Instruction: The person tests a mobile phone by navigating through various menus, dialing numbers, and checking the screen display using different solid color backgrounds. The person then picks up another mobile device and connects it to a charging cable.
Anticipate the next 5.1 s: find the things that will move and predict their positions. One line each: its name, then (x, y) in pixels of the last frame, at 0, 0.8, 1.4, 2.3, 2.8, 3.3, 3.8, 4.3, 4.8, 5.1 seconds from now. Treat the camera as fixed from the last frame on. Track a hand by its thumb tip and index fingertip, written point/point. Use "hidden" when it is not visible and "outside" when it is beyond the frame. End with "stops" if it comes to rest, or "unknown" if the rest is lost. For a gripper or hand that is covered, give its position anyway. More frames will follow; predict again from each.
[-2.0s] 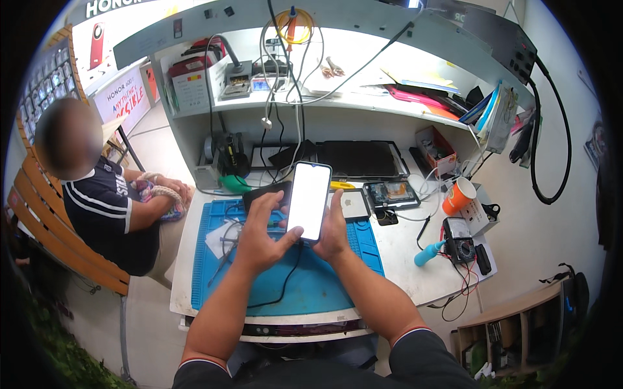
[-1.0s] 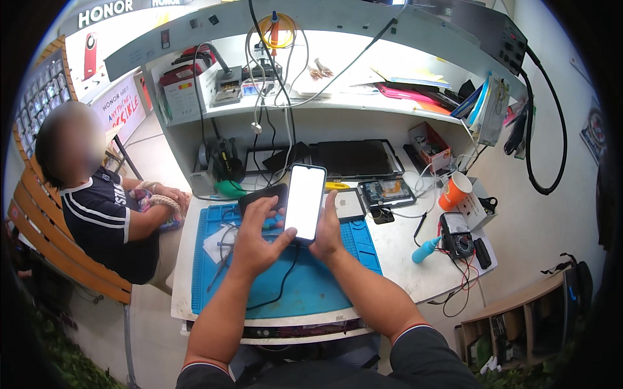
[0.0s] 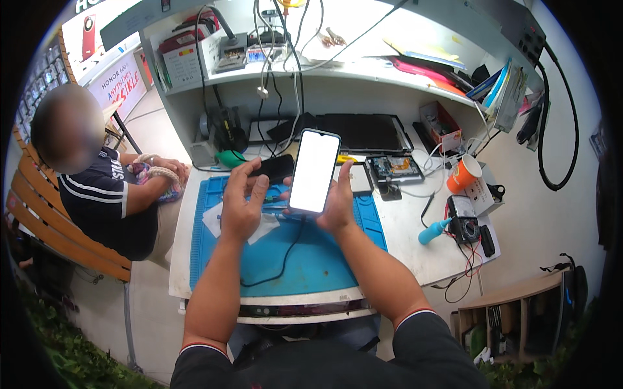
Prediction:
left hand: (264, 178)/(259, 161) (315, 219)/(301, 183) (319, 207)/(306, 170) (308, 195)/(285, 158) (319, 184)/(295, 146) (349, 181)/(331, 143) (323, 170)/(307, 138) (310, 168)/(293, 135) (305, 195)/(293, 167) (301, 216)/(290, 190)
right hand: (353, 161)/(300, 163) (349, 159)/(299, 156) (348, 158)/(302, 149) (348, 158)/(299, 151) (351, 159)/(305, 148) (345, 162)/(307, 150) (345, 160)/(307, 147) (344, 160)/(302, 151) stops

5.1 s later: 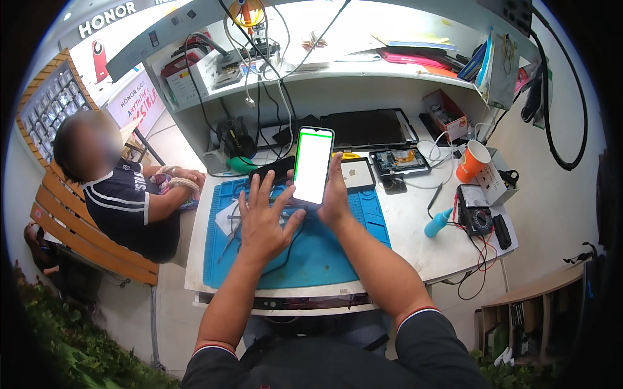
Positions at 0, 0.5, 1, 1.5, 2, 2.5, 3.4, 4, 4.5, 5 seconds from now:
smartphone with lit screen: (312, 166) (315, 165) (314, 166) (315, 165) (314, 165) (312, 165) (302, 170) (298, 173) stops
left hand: (301, 213)/(291, 189) (303, 223)/(291, 197) (321, 233)/(312, 203) (318, 230)/(309, 200) (325, 226)/(317, 199) (324, 226)/(317, 199) (322, 220)/(317, 196) (315, 188)/(313, 167) (304, 155)/(306, 136) (312, 182)/(315, 162)
right hand: (342, 155)/(303, 155) (344, 152)/(303, 153) (349, 154)/(304, 153) (350, 154)/(304, 153) (347, 155)/(305, 151) (350, 155)/(304, 150) (345, 154)/(293, 159) (338, 155)/(291, 156) (336, 156)/(284, 166) (338, 155)/(292, 156)

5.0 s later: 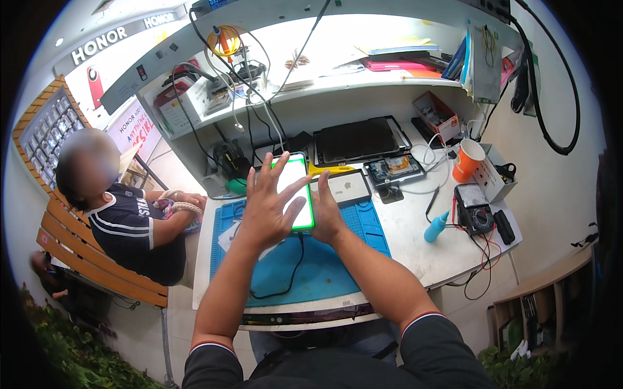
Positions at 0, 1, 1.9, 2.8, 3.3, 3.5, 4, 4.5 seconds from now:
left hand: (305, 200)/(307, 180) (305, 255)/(306, 232) (302, 232)/(303, 211) (283, 207)/(285, 185) (272, 189)/(270, 167) (275, 191)/(273, 168) (285, 212)/(285, 186) (295, 225)/(295, 198)

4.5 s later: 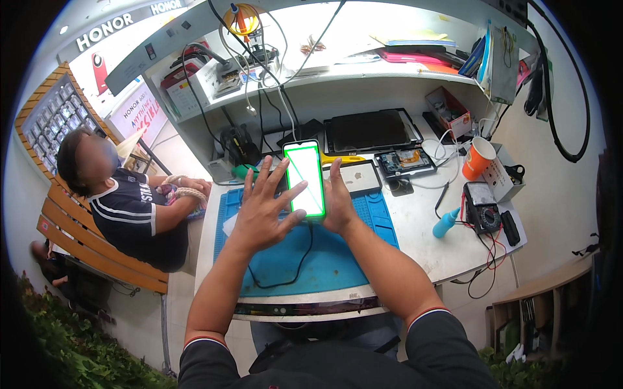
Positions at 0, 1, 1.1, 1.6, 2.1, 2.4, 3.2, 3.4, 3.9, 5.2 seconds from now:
left hand: (305, 214)/(305, 186) (299, 242)/(296, 216) unknown
right hand: (341, 159)/(297, 160) (345, 156)/(293, 166) (345, 156)/(293, 166) (344, 158)/(294, 166) (341, 158)/(297, 160) (340, 158)/(296, 161) (335, 162)/(288, 174) (335, 162)/(287, 175) (335, 162)/(289, 170) (341, 161)/(293, 167)

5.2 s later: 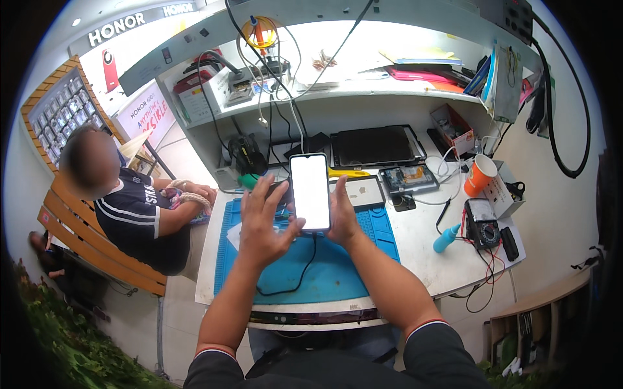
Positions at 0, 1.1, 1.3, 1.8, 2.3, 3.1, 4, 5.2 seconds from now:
smartphone with lit screen: (311, 192) (315, 188) (325, 187) (331, 184) (333, 184) (333, 183) (314, 195) (324, 188)
left hand: (303, 223)/(284, 186) (298, 187)/(282, 161) (292, 196)/(283, 174) (299, 212)/(301, 189) (330, 261)/(343, 250) (338, 270)/(337, 261) (304, 200)/(292, 176) (290, 198)/(281, 175)
right hand: (346, 176)/(299, 179) (347, 174)/(305, 177) (354, 175)/(313, 177) (359, 177)/(320, 176) (368, 178)/(325, 173) (372, 177)/(321, 174) (349, 181)/(303, 182) (353, 179)/(313, 177)

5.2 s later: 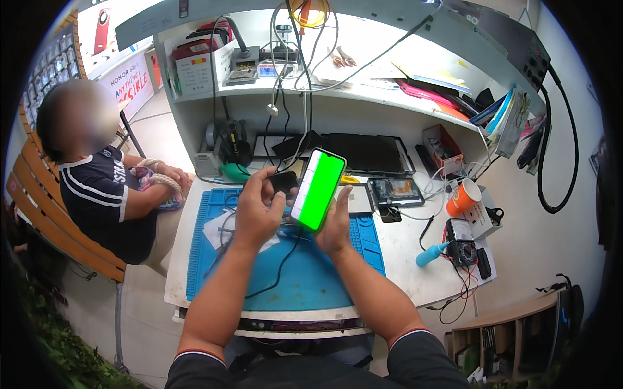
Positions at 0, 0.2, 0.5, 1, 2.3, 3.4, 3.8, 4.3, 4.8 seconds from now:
left hand: (282, 197)/(275, 170) (282, 201)/(285, 181) (282, 201)/(286, 179) (296, 215)/(309, 188) (284, 190)/(282, 169) (306, 213)/(305, 181) (298, 207)/(290, 168) (304, 233)/(299, 180) (306, 229)/(300, 181)

